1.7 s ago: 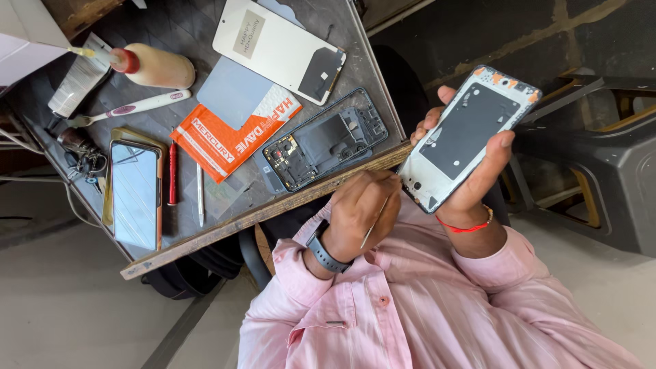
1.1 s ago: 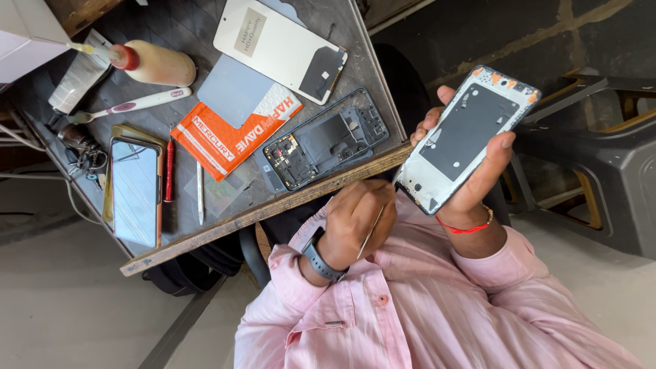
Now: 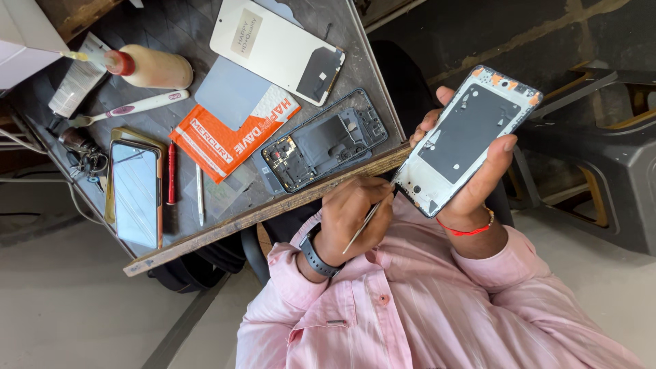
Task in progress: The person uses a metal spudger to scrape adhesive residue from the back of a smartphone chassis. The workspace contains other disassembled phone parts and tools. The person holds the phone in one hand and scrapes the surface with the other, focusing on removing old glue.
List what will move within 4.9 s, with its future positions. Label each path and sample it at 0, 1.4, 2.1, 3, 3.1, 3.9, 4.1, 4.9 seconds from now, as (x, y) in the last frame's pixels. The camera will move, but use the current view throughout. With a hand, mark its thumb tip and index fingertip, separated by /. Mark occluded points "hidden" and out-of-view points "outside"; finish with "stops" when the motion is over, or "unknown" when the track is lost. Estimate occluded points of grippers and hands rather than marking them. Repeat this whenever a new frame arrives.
thin metal tweezers-style spudger: (369, 219) (378, 214) (386, 200) (388, 212) (393, 202) (381, 199) stops
left hand: (388, 194)/(384, 190) (394, 190)/(394, 183) (405, 173)/(403, 165) (405, 183)/(407, 175) (408, 176)/(409, 169) (398, 182)/(392, 173) (400, 181)/(393, 173) (402, 177)/(398, 168)
right hand: (521, 139)/(450, 101) (516, 141)/(439, 106) (508, 143)/(433, 108) stops

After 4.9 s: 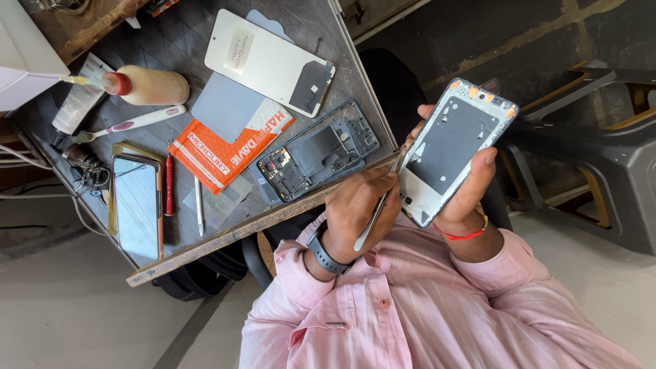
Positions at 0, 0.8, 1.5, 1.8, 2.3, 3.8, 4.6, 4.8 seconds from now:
thin metal tweezers-style spudger: (379, 206) (383, 204) (380, 208) (384, 204) (386, 200) (388, 196) (389, 195) (393, 187)
left hand: (396, 185)/(391, 177) (403, 179)/(399, 172) (397, 186)/(390, 181) (401, 181)/(397, 174) (402, 176)/(398, 171) (405, 172)/(403, 167) (407, 166)/(402, 164) (409, 165)/(405, 160)
right hand: (502, 152)/(425, 115) (498, 155)/(438, 109) (498, 153)/(425, 115) (496, 158)/(433, 110) (497, 157)/(425, 116) (496, 155)/(425, 115) (498, 152)/(426, 111) (493, 156)/(425, 116)

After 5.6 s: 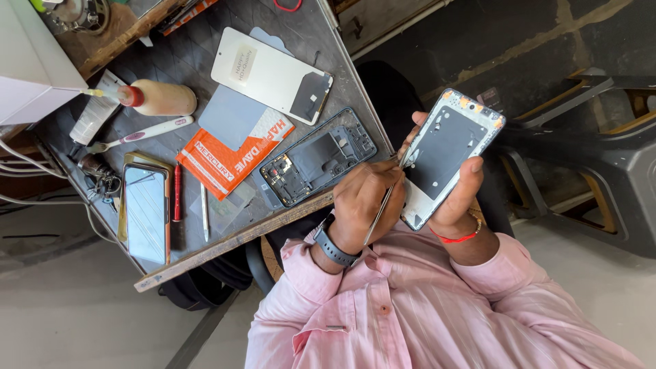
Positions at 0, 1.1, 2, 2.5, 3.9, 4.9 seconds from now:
white smartphone chassis with black center panel: (446, 158) (444, 160) (449, 156) (445, 159) (442, 158) (439, 232)
thin metal tweezers-style spudger: (384, 203) (389, 198) (381, 204) (390, 196) (393, 190) (356, 233)
left hand: (402, 176)/(396, 171) (404, 171)/(399, 167) (398, 178)/(394, 174) (404, 172)/(401, 166) (410, 162)/(406, 157) (381, 217)/(364, 212)
right hand: (484, 158)/(420, 117) (484, 167)/(426, 121) (489, 159)/(423, 122) (485, 163)/(421, 120) (469, 166)/(417, 123) (492, 243)/(417, 181)

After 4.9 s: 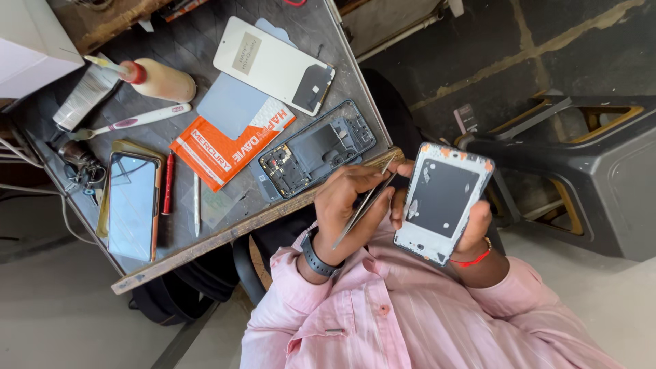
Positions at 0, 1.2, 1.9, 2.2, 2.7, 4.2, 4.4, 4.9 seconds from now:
white smartphone chassis with black center panel: (444, 202) (413, 200) (412, 189) (414, 191) (417, 191) (419, 189) stops
thin metal tweezers-style spudger: (365, 204) (353, 221) (367, 220) (369, 217) (371, 208) (372, 216) (375, 211) (380, 205)
left hand: (389, 189)/(374, 182) (370, 210)/(362, 200) (378, 202)/(375, 190) (379, 195)/(377, 186) (384, 187)/(383, 172) (385, 193)/(384, 185) (389, 190)/(388, 181) (391, 183)/(391, 168)
right hand: (496, 206)/(422, 156) (440, 211)/(388, 187) (387, 236)/(385, 183) (429, 213)/(380, 191) (382, 245)/(373, 203) (438, 211)/(389, 189) (437, 212)/(389, 192) (439, 204)/(391, 182)

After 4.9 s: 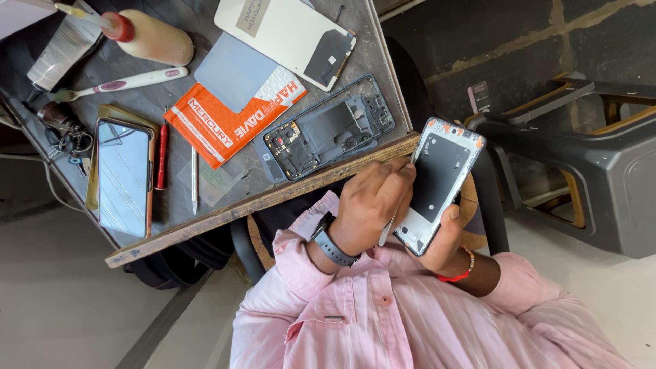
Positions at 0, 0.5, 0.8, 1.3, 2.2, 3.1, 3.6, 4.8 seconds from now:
thin metal tweezers-style spudger: (396, 205) (403, 196) (408, 190) (383, 205) (388, 205) (391, 201) (388, 210) (374, 228)
left hand: (409, 181)/(412, 167) (413, 178)/(418, 161) (415, 175)/(420, 159) (404, 187)/(400, 180) (403, 185)/(403, 176) (406, 186)/(408, 173) (401, 194)/(403, 183) (391, 212)/(389, 204)
right hand: (456, 206)/(402, 176) (460, 203)/(414, 165) (460, 203)/(416, 167) (455, 202)/(400, 178) (458, 204)/(403, 181) (461, 206)/(405, 180) (466, 205)/(411, 171) (465, 209)/(409, 172)

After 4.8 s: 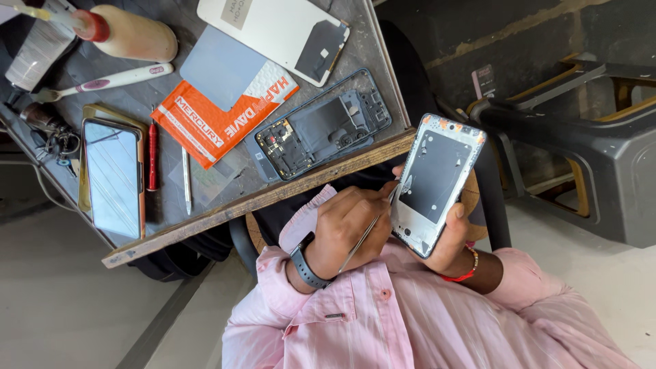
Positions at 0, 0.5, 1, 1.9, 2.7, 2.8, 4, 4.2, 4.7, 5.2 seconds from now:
thin metal tweezers-style spudger: (369, 229) (367, 241) (367, 241) (367, 229) (368, 229) (370, 229) (397, 200) (398, 198) (391, 197) (393, 196)
left hand: (387, 212)/(385, 204) (384, 223)/(383, 220) (384, 220)/(384, 215) (383, 211)/(381, 205) (385, 212)/(383, 204) (386, 212)/(384, 203) (413, 172)/(412, 160) (415, 172)/(416, 157) (410, 173)/(408, 162) (411, 165)/(410, 158)
right hand: (465, 207)/(408, 167) (463, 209)/(406, 168) (463, 206)/(406, 167) (466, 205)/(411, 165) (466, 205)/(400, 170) (464, 205)/(402, 167) (397, 239)/(411, 175) (410, 229)/(400, 183) (396, 236)/(400, 183) (386, 241)/(411, 184)

